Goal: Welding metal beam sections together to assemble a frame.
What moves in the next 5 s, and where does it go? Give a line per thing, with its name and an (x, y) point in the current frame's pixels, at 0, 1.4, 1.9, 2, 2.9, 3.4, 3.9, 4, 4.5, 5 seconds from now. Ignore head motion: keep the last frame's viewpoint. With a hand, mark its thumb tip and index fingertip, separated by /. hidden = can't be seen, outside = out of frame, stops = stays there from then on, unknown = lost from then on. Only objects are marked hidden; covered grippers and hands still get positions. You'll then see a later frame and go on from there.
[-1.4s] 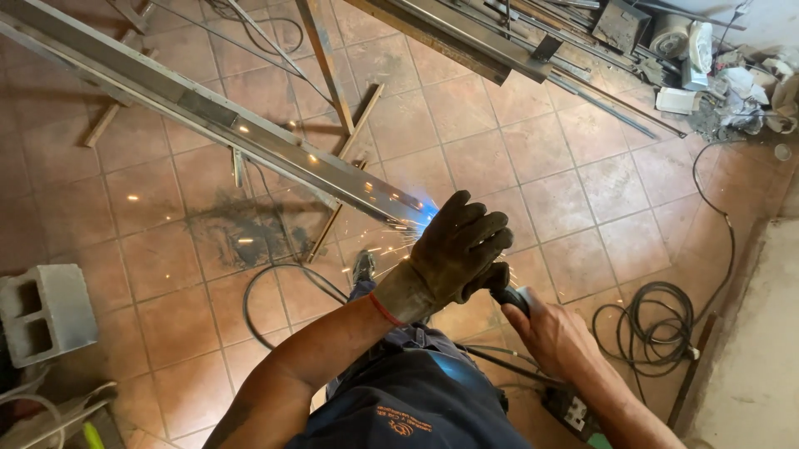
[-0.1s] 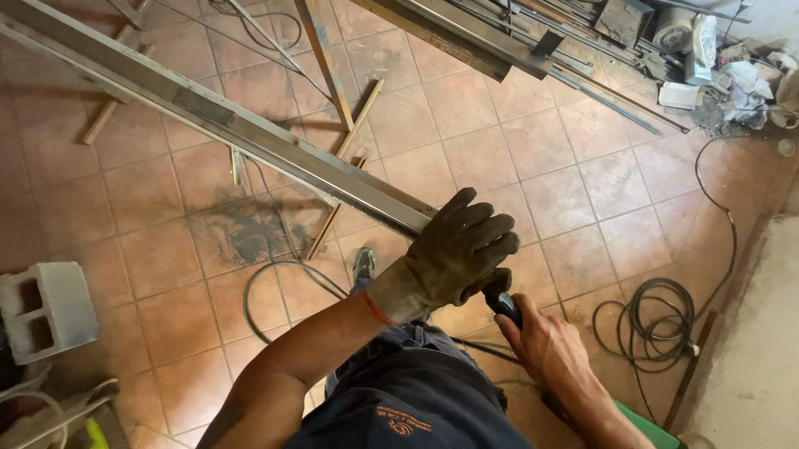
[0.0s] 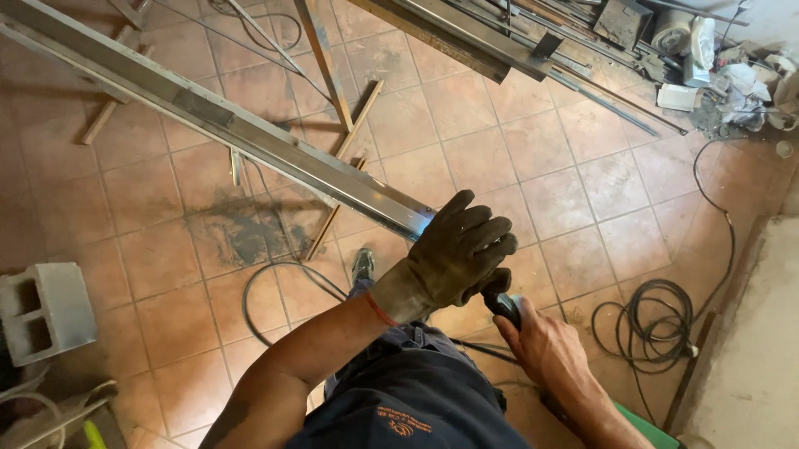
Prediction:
left hand: (511, 251)/(509, 241) (501, 259)/(507, 239) (434, 234)/(450, 197) (433, 243)/(460, 199) (500, 256)/(510, 243) (503, 258)/(511, 241) (498, 273)/(503, 233) (461, 257)/(471, 203) (480, 266)/(480, 212) (505, 252)/(502, 239)
right hand: (497, 321)/(514, 306) (508, 308)/(513, 301) (504, 321)/(512, 306) (501, 319)/(510, 305) (507, 312)/(523, 310) (506, 311)/(522, 307) (499, 329)/(509, 307) (504, 330)/(515, 313) (501, 319)/(512, 307) (483, 329)/(508, 320)

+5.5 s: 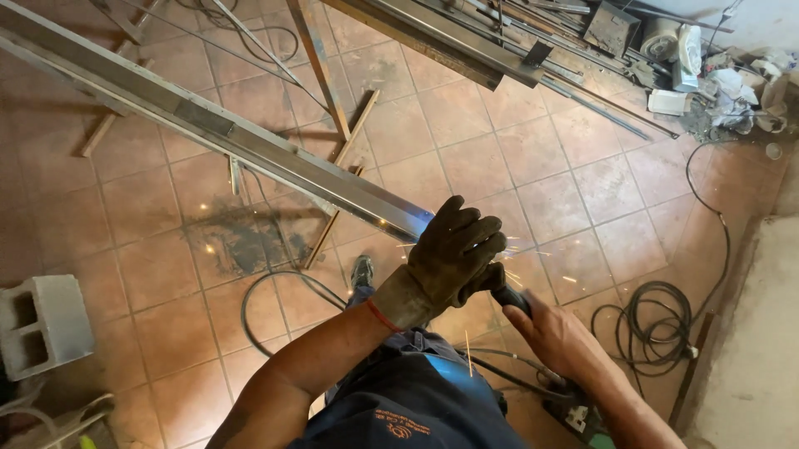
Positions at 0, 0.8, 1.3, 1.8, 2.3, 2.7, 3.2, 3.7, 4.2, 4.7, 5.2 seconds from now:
black MIG welding torch: (503, 293) (503, 315) (494, 305) (485, 314) (495, 305) (504, 298) (499, 313) (496, 307) (499, 307) (509, 295) (520, 316)
left hand: (504, 268)/(502, 241) (431, 231)/(455, 198) (502, 264)/(501, 230) (496, 245)/(505, 239) (501, 254)/(507, 241) (500, 258)/(507, 243) (425, 231)/(449, 208) (506, 261)/(511, 244) (502, 253)/(510, 245) (503, 250)/(512, 244) (400, 230)/(414, 206)
right hand: (506, 310)/(523, 324) (505, 337)/(517, 321) (497, 326)/(509, 313) (480, 333)/(505, 323) (494, 326)/(514, 322) (505, 314)/(520, 320) (503, 335)/(514, 324) (498, 326)/(511, 318) (500, 327)/(521, 321) (512, 310)/(529, 316) (524, 337)/(526, 332)

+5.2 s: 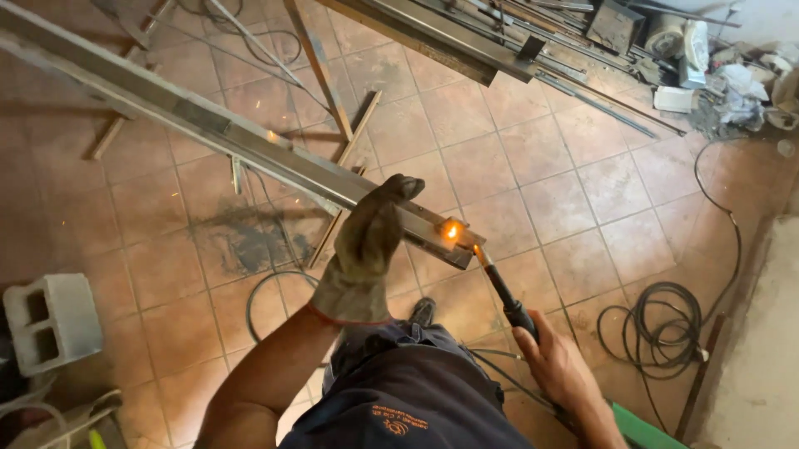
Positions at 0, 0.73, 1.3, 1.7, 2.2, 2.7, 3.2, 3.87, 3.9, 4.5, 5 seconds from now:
black MIG welding torch: (513, 309) (510, 321) (507, 303) (457, 319) (355, 346) (250, 327) (141, 239) outside outside outside outside
left hand: (386, 219)/(400, 195) (413, 240)/(388, 239) (384, 193)/(398, 190) (369, 172)/(387, 176) (257, 253)/(287, 249) (72, 257)/(114, 219) outside outside outside outside outside
right hand: (517, 330)/(520, 326) (513, 338)/(514, 332) (501, 318)/(503, 332) (444, 325)/(444, 329) (340, 361)/(352, 349) (234, 348)/(255, 331) (123, 257)/(134, 261) outside outside outside outside

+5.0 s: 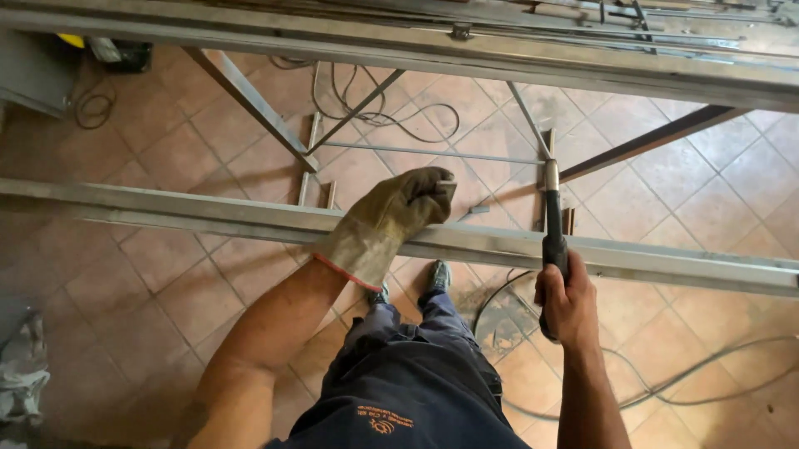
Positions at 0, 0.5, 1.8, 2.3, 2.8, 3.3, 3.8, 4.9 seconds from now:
black MIG welding torch: (554, 244) (551, 224) (546, 223) stops
small flat steel plate: (444, 185) (454, 217) (446, 230) (443, 215) (447, 199) (444, 209) (444, 211) (453, 214)
left hand: (439, 182)/(453, 176) (442, 217)/(452, 207) (448, 236)/(462, 221) (442, 230)/(459, 216) (446, 227)/(456, 186) (431, 211)/(429, 200) (435, 217)/(434, 211) (448, 219)/(466, 207)
right hand: (547, 266)/(546, 258) (549, 240)/(547, 230) (545, 239)/(542, 232) stops

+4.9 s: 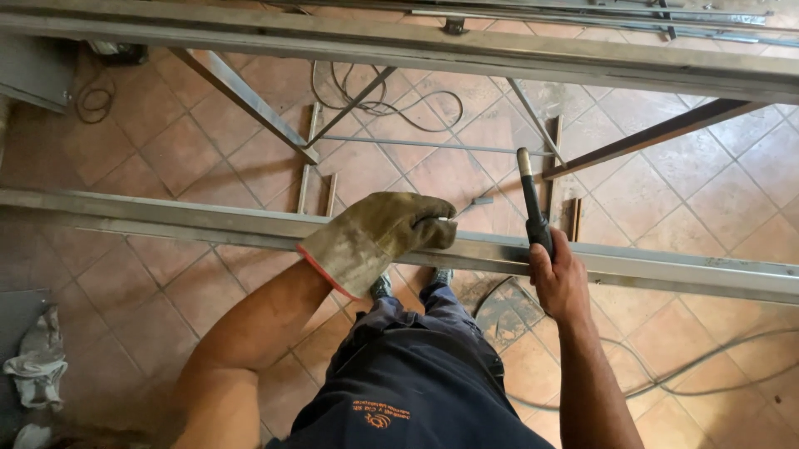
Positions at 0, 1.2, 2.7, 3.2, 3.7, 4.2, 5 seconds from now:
black MIG welding torch: (537, 228) (545, 270) (502, 295) (500, 291) (495, 293) (493, 299) (502, 279)
left hand: (434, 228)/(454, 215) (442, 229)/(447, 232) (440, 226)/(446, 222) (440, 231)/(449, 226) (449, 218)/(462, 211) (448, 226)/(461, 221) (448, 234)/(459, 225)
right hand: (534, 247)/(534, 236) (549, 291)/(546, 279) (504, 317)/(521, 306) (503, 314)/(521, 303) (498, 312)/(520, 309) (493, 318)/(520, 309) (506, 295)/(534, 299)

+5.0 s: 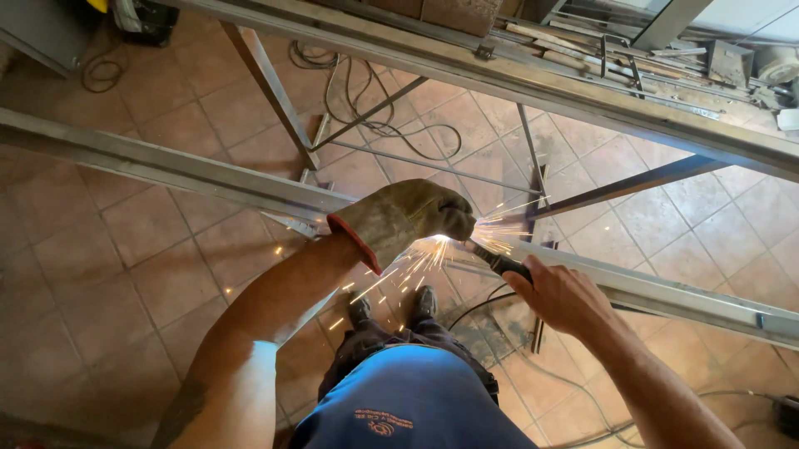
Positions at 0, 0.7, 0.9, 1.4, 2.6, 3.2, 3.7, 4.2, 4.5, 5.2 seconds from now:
black MIG welding torch: (502, 263) (501, 292) (494, 295) (487, 298) (473, 290) (488, 280) (476, 287) (486, 294) (482, 289) (486, 284)
left hand: (458, 218)/(468, 213) (458, 222)/(467, 213) (461, 224)/(468, 214) (428, 156)/(408, 169) (473, 247)/(476, 226) (481, 245)/(479, 230) (482, 252)/(480, 226) (412, 199)/(412, 160) (400, 198)/(403, 165) (485, 247)/(484, 227)
right hand: (505, 275)/(527, 286) (505, 309)/(515, 297) (497, 312)/(507, 298) (488, 316)/(499, 300) (470, 310)/(490, 296) (482, 292)/(502, 294) (475, 306)/(495, 291) (485, 311)/(499, 299) (483, 304)/(496, 293) (485, 299)/(501, 297)

